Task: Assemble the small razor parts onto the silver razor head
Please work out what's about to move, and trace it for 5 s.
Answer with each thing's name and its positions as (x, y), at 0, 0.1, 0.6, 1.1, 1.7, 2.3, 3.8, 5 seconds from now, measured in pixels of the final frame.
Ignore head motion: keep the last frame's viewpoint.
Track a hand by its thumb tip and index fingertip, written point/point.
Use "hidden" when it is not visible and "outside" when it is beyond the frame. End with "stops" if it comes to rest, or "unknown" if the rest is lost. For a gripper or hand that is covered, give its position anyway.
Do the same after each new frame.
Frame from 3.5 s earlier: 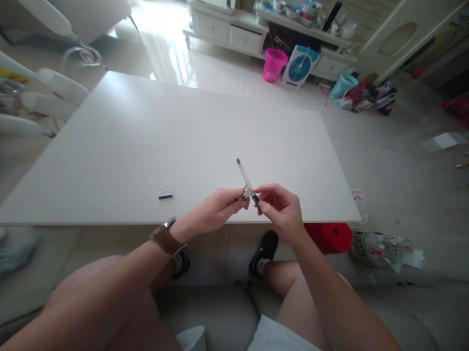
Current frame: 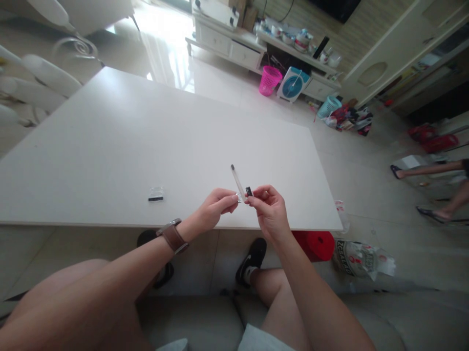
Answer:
black razor blade cartridge: (248, 192) (248, 192) (250, 194) (245, 194) (244, 196) (244, 199) (249, 200) (248, 202)
left hand: (240, 196)/(228, 213) (240, 197)/(229, 213) (241, 199)/(229, 215) (244, 199)/(232, 213) (245, 201)/(233, 215) (247, 205)/(240, 217) (247, 201)/(237, 217) (248, 204)/(233, 219)
right hand: (248, 197)/(256, 193) (248, 197)/(256, 194) (251, 194)/(256, 197) (247, 199)/(251, 199) (244, 202)/(247, 201) (244, 205)/(249, 202) (251, 202)/(254, 199) (249, 204)/(254, 199)

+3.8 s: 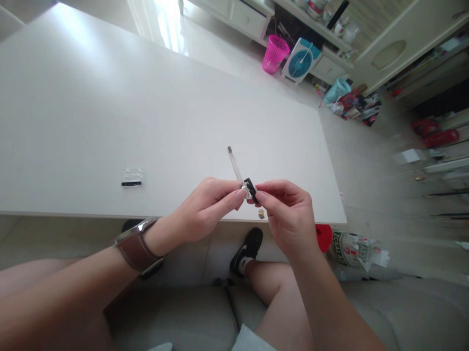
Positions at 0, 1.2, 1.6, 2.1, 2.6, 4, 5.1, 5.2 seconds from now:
silver razor handle with head: (245, 191) (245, 196) (245, 195) (243, 200) (246, 204) (250, 201) (249, 196) (248, 195)
left hand: (249, 190)/(233, 212) (250, 195)/(228, 215) (250, 195)/(227, 215) (248, 199)/(235, 221) (248, 210)/(238, 225) (251, 207)/(242, 225) (252, 203)/(237, 220) (252, 202)/(237, 219)
right hand: (254, 193)/(258, 188) (252, 195)/(259, 189) (251, 195)/(260, 189) (251, 195)/(259, 190) (257, 199)/(264, 193) stops

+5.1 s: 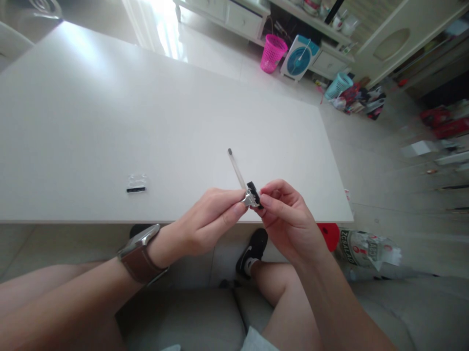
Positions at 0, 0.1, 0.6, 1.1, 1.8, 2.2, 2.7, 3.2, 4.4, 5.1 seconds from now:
right hand: (259, 196)/(265, 193) (258, 196)/(265, 193) (257, 195)/(266, 193) (255, 196)/(259, 186) (257, 193)/(265, 183) (255, 196)/(260, 186) (256, 199)/(261, 190) (254, 200)/(260, 191) (250, 200)/(258, 192) (254, 192)/(258, 186)

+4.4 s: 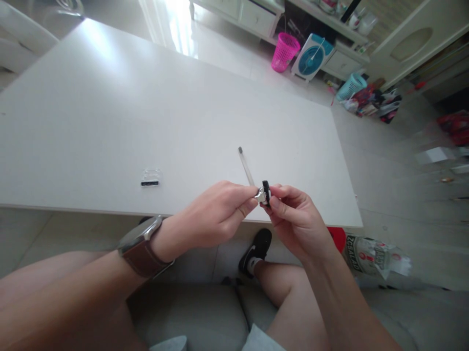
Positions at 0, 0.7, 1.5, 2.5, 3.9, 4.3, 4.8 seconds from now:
left hand: (260, 201)/(246, 217) (263, 199)/(259, 215) (261, 202)/(257, 215) (257, 200)/(248, 215) (258, 198)/(244, 213) (259, 199)/(252, 213) (259, 198)/(250, 213)
right hand: (268, 199)/(275, 192) (272, 192)/(275, 186) (271, 193)/(275, 185) (267, 196)/(272, 188) (264, 196)/(270, 189) (264, 195)/(269, 186) (266, 195)/(267, 182)

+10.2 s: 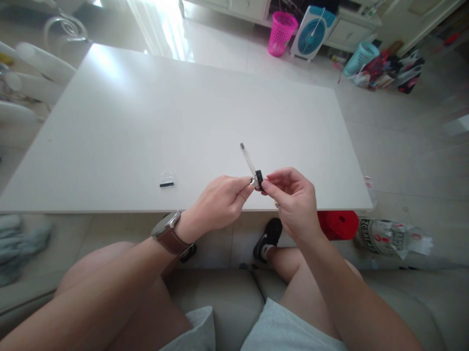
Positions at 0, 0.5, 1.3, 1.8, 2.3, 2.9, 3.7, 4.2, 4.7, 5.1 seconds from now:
right hand: (260, 182)/(268, 178) (259, 182)/(261, 175) (257, 184)/(258, 178) (257, 185)/(257, 180) (257, 184)/(258, 178) (255, 186)/(257, 179) stops

